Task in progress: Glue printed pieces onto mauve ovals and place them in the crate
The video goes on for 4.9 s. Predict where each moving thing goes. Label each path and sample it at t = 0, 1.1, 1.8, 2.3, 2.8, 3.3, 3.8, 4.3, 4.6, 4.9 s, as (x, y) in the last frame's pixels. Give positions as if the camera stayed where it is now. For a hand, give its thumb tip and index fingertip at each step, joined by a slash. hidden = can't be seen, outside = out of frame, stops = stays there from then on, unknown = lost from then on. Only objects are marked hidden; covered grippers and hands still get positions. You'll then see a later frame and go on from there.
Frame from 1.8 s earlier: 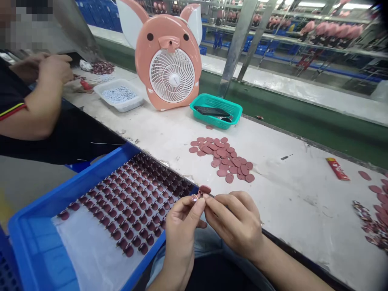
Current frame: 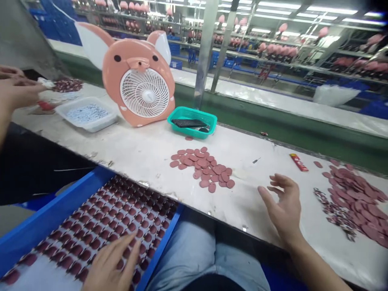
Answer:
clear glue bottle: (244, 171) (244, 171) (244, 171) (260, 168) (315, 235) (304, 251) (297, 246) (297, 242) (296, 242) (300, 243)
mauve oval: hidden (187, 186) (230, 224) (210, 216) (221, 224) (220, 229) stops
small printed piece: hidden (262, 170) (265, 193) stops
right hand: (258, 187)/(271, 174) (262, 167)/(263, 168) (240, 204)/(235, 218) (248, 173)/(250, 166) (314, 250)/(287, 217) (303, 270)/(278, 231) (294, 267)/(274, 232) (294, 265)/(274, 230) (292, 263)/(273, 232) (293, 261)/(272, 228)

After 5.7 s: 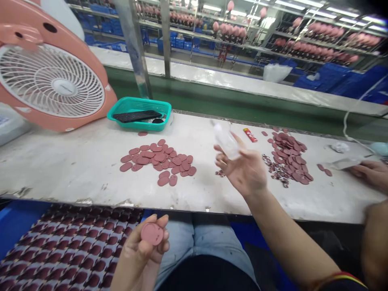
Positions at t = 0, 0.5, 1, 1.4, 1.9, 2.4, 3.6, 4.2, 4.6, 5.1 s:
clear glue bottle: (227, 141) (208, 146) stops
mauve oval: (152, 234) (152, 231) (168, 232) (175, 242) (174, 242) (173, 243) (164, 256) (151, 261) (147, 262) (148, 268)
small printed piece: (219, 173) (219, 173) (216, 181) (188, 230) (182, 235) (180, 238) (170, 265) (156, 266) (153, 269) (154, 274)
left hand: (150, 237)/(153, 217) (149, 232)/(151, 214) (169, 230)/(169, 216) (172, 240)/(180, 230) (174, 238)/(183, 234) (171, 236)/(184, 234) (161, 259)/(173, 243) (147, 259)/(162, 245) (142, 262)/(158, 247) (142, 271)/(157, 253)
right hand: (234, 147)/(218, 140) (213, 153)/(212, 148) (215, 183)/(212, 181) (190, 243)/(186, 234) (185, 244)/(182, 237) (182, 244)/(181, 247) (178, 268)/(162, 278) (163, 268)/(139, 275) (159, 269)/(139, 283) (158, 276)/outside

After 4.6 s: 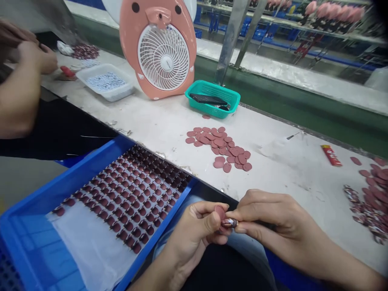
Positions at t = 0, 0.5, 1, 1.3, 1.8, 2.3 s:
mauve oval: (220, 215) (222, 220) (217, 213) (212, 197) (184, 183) (125, 202)
small printed piece: (229, 222) (230, 226) (225, 219) (217, 203) (178, 192) (127, 197)
left hand: (223, 212)/(225, 210) (224, 218)/(225, 213) (220, 212)/(220, 207) (204, 200)/(210, 190) (187, 194)/(178, 195) (119, 197)/(121, 198)
right hand: (235, 226)/(223, 226) (236, 230)/(230, 237) (231, 224)/(222, 225) (224, 206)/(216, 204) (188, 199)/(182, 191) (153, 215)/(145, 209)

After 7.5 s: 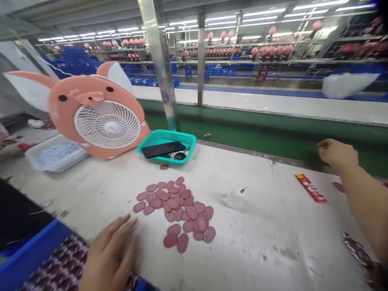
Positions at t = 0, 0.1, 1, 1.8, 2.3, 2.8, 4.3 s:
clear glue bottle: (233, 199) (233, 199) (247, 213) outside outside hidden hidden
small printed piece: hidden (274, 161) hidden (248, 233) stops
left hand: (134, 232)/(135, 216) (137, 215)/(137, 204) (164, 224)/(169, 201) outside outside outside outside
right hand: (313, 146)/(312, 148) (283, 153)/(281, 154) (233, 225)/(234, 213) outside outside unknown

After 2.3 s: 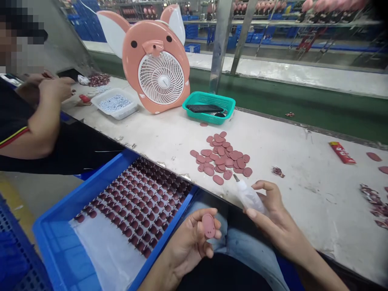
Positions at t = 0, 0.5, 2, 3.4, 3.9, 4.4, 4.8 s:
clear glue bottle: (252, 200) (307, 264) (290, 248) (266, 140) (273, 143) stops
mauve oval: (209, 226) (213, 223) (214, 222) hidden hidden (224, 207) (234, 222)
small printed piece: (278, 171) (278, 171) (278, 171) (278, 171) (272, 174) (263, 179) (251, 213)
left hand: (203, 226)/(213, 212) (210, 225)/(211, 210) (212, 227)/(213, 210) unknown
right hand: (250, 205)/(252, 188) outside/(269, 229) (291, 258)/(271, 223) (262, 141)/(261, 137) (278, 172)/(273, 168) (268, 177)/(250, 173) (255, 223)/(250, 216)

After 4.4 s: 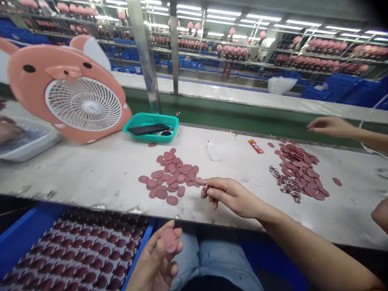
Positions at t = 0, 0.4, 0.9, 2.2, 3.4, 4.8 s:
mauve oval: (170, 240) (175, 256) (175, 259) (174, 252) (169, 255) (166, 254)
small printed piece: (205, 191) (189, 238) (181, 253) (180, 251) (173, 252) (169, 251)
left hand: (169, 237)/(170, 225) (171, 252)/(180, 237) (169, 252)/(183, 245) (173, 246)/(181, 237) (167, 250)/(172, 246) (161, 251)/(168, 252)
right hand: (206, 189)/(194, 189) (190, 249)/(187, 241) (182, 261)/(176, 257) (180, 256)/(176, 255) (177, 273)/(166, 251) (170, 257)/(166, 261)

